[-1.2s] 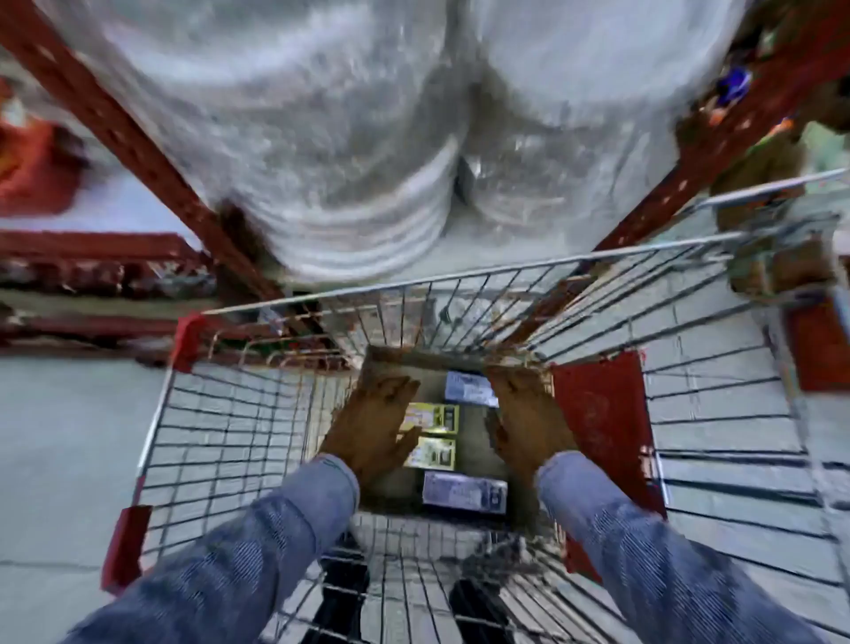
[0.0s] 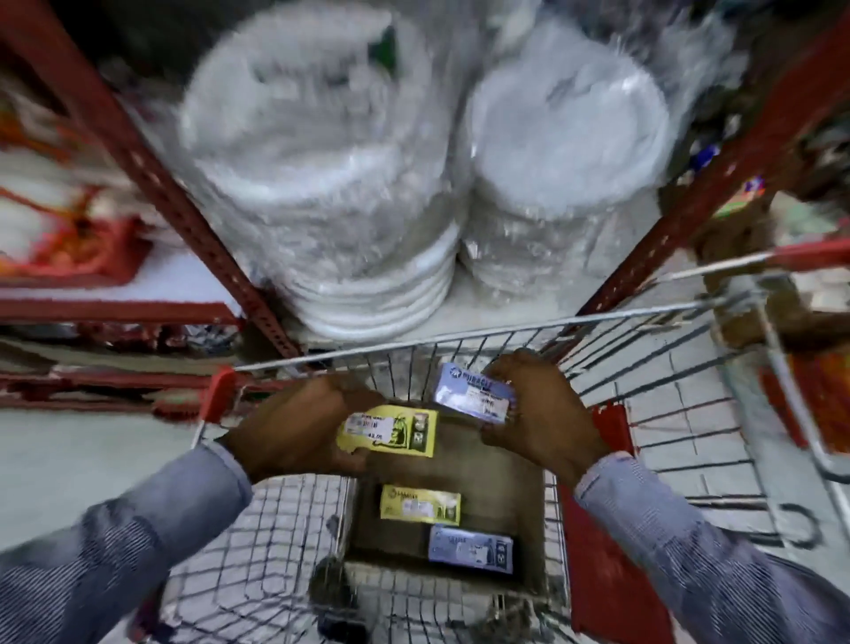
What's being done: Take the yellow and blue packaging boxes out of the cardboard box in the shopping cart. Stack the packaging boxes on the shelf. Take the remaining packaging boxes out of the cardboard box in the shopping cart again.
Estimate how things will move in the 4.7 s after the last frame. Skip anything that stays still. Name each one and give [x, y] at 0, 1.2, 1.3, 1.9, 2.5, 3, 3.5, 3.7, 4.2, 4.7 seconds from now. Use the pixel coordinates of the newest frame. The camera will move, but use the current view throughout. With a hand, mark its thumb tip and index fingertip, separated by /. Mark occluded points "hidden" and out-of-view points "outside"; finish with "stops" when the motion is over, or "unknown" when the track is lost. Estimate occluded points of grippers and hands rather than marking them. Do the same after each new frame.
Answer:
yellow packaging box: [420, 505] [420, 505] [420, 505] [420, 505] [420, 505] [420, 505] [434, 505] [436, 504] [420, 447] outside
blue packaging box: [470, 550] [470, 550] [470, 550] [470, 550] [470, 550] [470, 550] [456, 542] [454, 541] [468, 490] [609, 198]

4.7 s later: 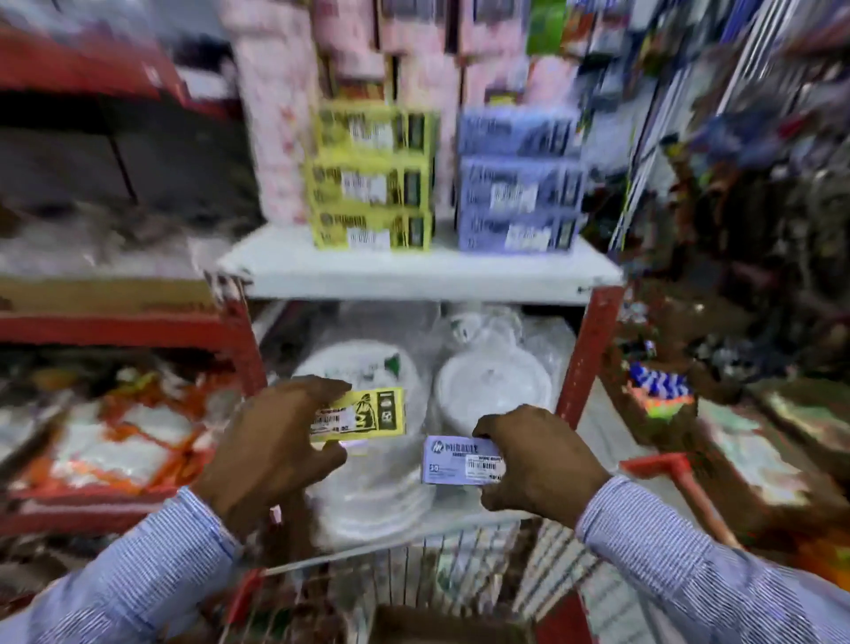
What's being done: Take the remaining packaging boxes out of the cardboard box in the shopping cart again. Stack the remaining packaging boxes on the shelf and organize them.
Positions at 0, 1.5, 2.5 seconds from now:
yellow packaging box: [355, 414] [366, 93] [361, 73]
blue packaging box: [466, 461] [510, 100] [534, 109]
left hand: [339, 455]/[346, 388] [358, 139]/[374, 79] [363, 154]/[359, 76]
right hand: [481, 498]/[483, 448] [491, 140]/[503, 72] [412, 160]/[408, 77]

